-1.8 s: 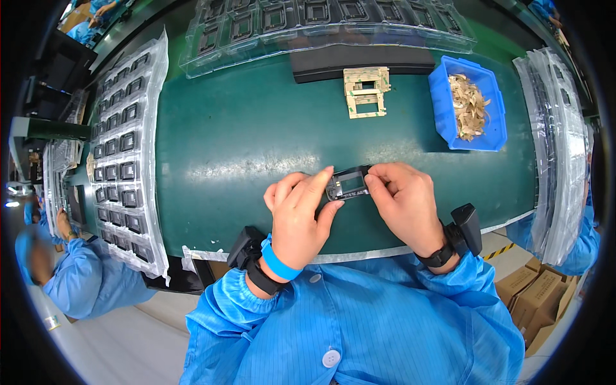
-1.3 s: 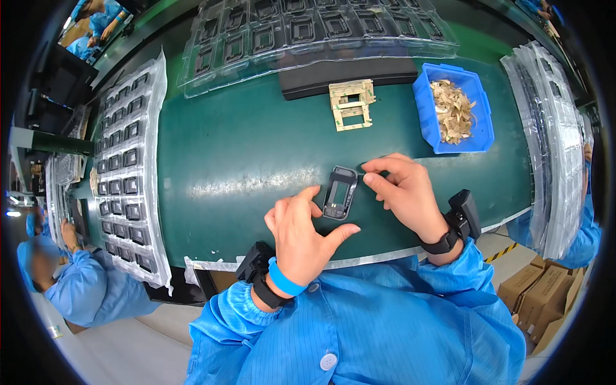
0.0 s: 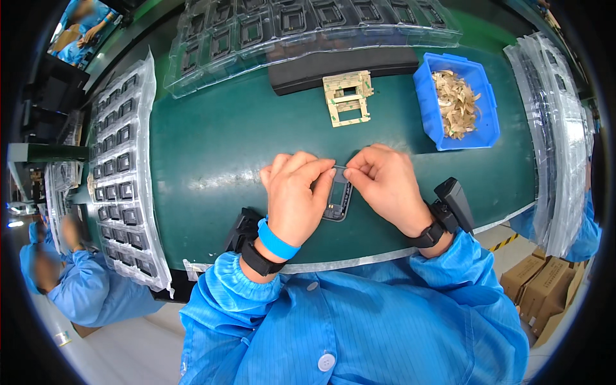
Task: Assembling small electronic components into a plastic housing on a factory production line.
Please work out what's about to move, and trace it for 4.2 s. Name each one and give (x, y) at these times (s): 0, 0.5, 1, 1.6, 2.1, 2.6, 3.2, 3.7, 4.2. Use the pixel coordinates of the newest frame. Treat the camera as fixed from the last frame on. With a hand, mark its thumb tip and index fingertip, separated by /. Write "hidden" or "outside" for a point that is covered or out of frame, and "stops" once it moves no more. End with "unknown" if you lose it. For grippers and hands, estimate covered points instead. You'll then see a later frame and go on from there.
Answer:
black plastic housing: (338, 193) (333, 188) (327, 194) (323, 199) (322, 198) (322, 198) (322, 197) (324, 196) (334, 196)
left hand: (330, 175)/(331, 168) (337, 216)/(338, 207) (320, 220)/(329, 207) stops
right hand: (349, 172)/(355, 172) (358, 185)/(369, 188) (359, 201)/(339, 186) (326, 193)/(317, 187) (321, 189)/(316, 185) (319, 188)/(318, 187) (317, 189)/(316, 187) (332, 187)/(328, 181) (462, 124)/(468, 121)

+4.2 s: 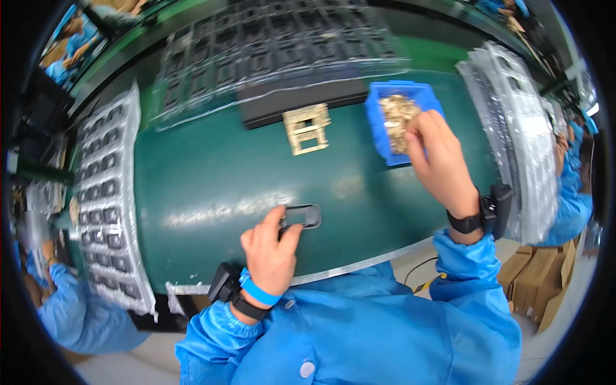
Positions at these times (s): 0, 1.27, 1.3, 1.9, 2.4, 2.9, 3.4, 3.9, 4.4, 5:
black plastic housing: (300, 217) (292, 218) (292, 218) (302, 211) (306, 216) (307, 217) (313, 219) (309, 223) (313, 218) (310, 217)
thin tan backing paper strip: hidden hidden hidden hidden hidden hidden (311, 211) (310, 212) (394, 143) hidden
left hand: (288, 242)/(296, 230) (299, 234)/(272, 196) (299, 233)/(272, 196) (299, 227)/(290, 226) (309, 240)/(284, 204) (312, 238)/(298, 220) (319, 243)/(304, 223) (317, 244)/(305, 227) (313, 240)/(285, 201) (309, 236)/(274, 192)
right hand: (409, 140)/(415, 137) (305, 215)/(302, 211) (301, 214)/(300, 211) (317, 220)/(329, 221) (325, 217)/(319, 203) (314, 216)/(316, 209) (321, 207)/(328, 203) (326, 208)/(328, 208) (405, 143)/(409, 138) (331, 226)/(311, 220)

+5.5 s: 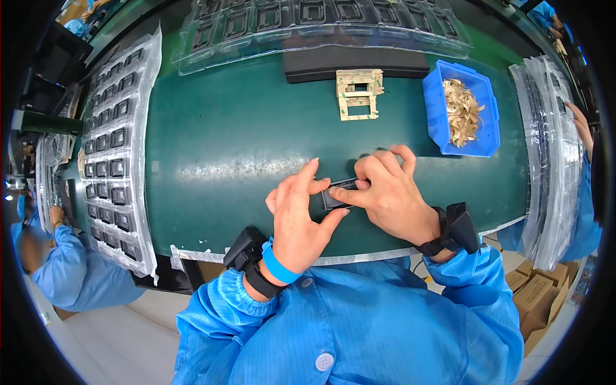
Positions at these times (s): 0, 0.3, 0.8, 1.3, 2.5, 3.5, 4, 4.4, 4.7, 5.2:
black plastic housing: hidden hidden hidden hidden hidden (303, 51) (341, 169) (330, 163) stops
adhesive gasket frame with tan paper backing: (358, 107) (358, 107) (358, 107) (358, 107) (358, 107) (358, 107) (358, 107) (349, 139) (364, 164) (394, 159)
left hand: (339, 215)/(313, 160) (337, 215)/(312, 161) (334, 216)/(312, 167) (332, 214)/(312, 163) (362, 209)/(359, 197) (343, 189)/(329, 169) (339, 193)/(335, 163) (322, 167)/(318, 153) (339, 172)/(338, 172) (365, 174)/(364, 177)
right hand: (359, 196)/(338, 197) (367, 188)/(340, 194) (389, 191)/(363, 188) (359, 188)/(361, 183) outside (293, 31)/(301, 40) (357, 141)/(359, 135) (360, 155)/(352, 145) (367, 175)/(366, 167) (377, 182)/(386, 175)

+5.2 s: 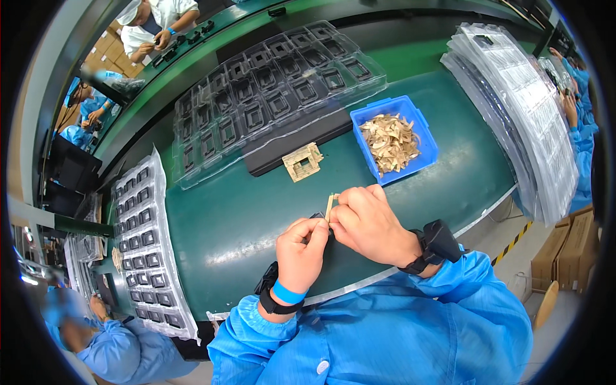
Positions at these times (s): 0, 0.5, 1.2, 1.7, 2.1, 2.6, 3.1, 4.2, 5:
black plastic housing: (318, 218) (318, 218) (318, 218) hidden hidden hidden hidden (335, 233) (340, 236)
adhesive gasket frame with tan paper backing: (333, 209) (341, 199) (382, 177) (396, 152) (406, 169) (426, 153) hidden (314, 232) (316, 235)
left hand: (325, 225)/(327, 227) (325, 215)/(334, 218) (357, 190)/(357, 187) (387, 172)/(386, 175) (385, 174)/(382, 174) (370, 158)/(369, 153) (369, 169)/(372, 178) (318, 258)/(294, 234) (318, 259)/(312, 251)
right hand: (336, 228)/(338, 221) (372, 202)/(377, 192) (398, 170)/(392, 176) (399, 184)/(404, 171) (407, 178)/(413, 170) (430, 164)/(435, 160) (391, 198)/(395, 189) (331, 228)/(334, 228) (334, 232)/(339, 232)

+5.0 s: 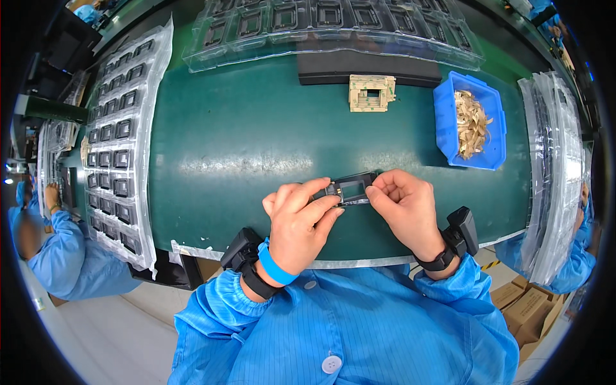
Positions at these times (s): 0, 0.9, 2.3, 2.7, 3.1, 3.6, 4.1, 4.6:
left hand: (336, 214)/(334, 203) (333, 214)/(336, 193) (342, 215)/(331, 189) (338, 183)/(341, 164) (345, 174)/(349, 162) (348, 175)/(349, 165) (352, 177)/(349, 163) (336, 217)/(347, 208)
right hand: (370, 190)/(373, 192) (367, 192)/(373, 192) (378, 179)/(374, 172) (374, 180)/(372, 168) (370, 179)/(369, 168) (367, 176)/(371, 176) (370, 173)/(377, 178) (379, 197)/(379, 194)

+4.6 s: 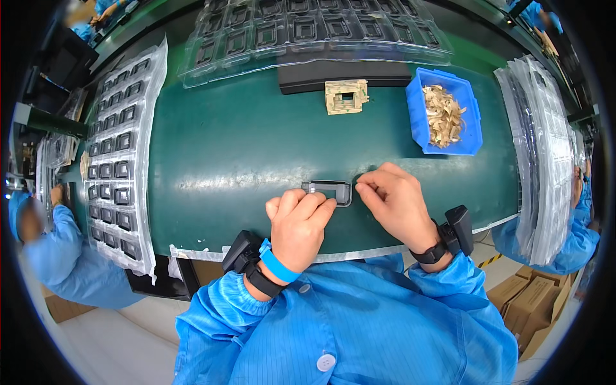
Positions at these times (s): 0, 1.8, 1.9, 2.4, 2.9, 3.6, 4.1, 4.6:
left hand: (323, 215)/(332, 205) (323, 225)/(332, 212) (320, 225)/(330, 211) (320, 223)/(331, 212) (333, 220)/(315, 173) (334, 217)/(312, 171) (331, 212)/(313, 193) (332, 211)/(320, 175)
right hand: (361, 192)/(362, 189) (343, 192)/(337, 187) (361, 191)/(354, 188) (453, 119)/(454, 116) (373, 206)/(360, 192) (335, 198)/(336, 194) (357, 195)/(366, 197) (361, 195)/(359, 185)

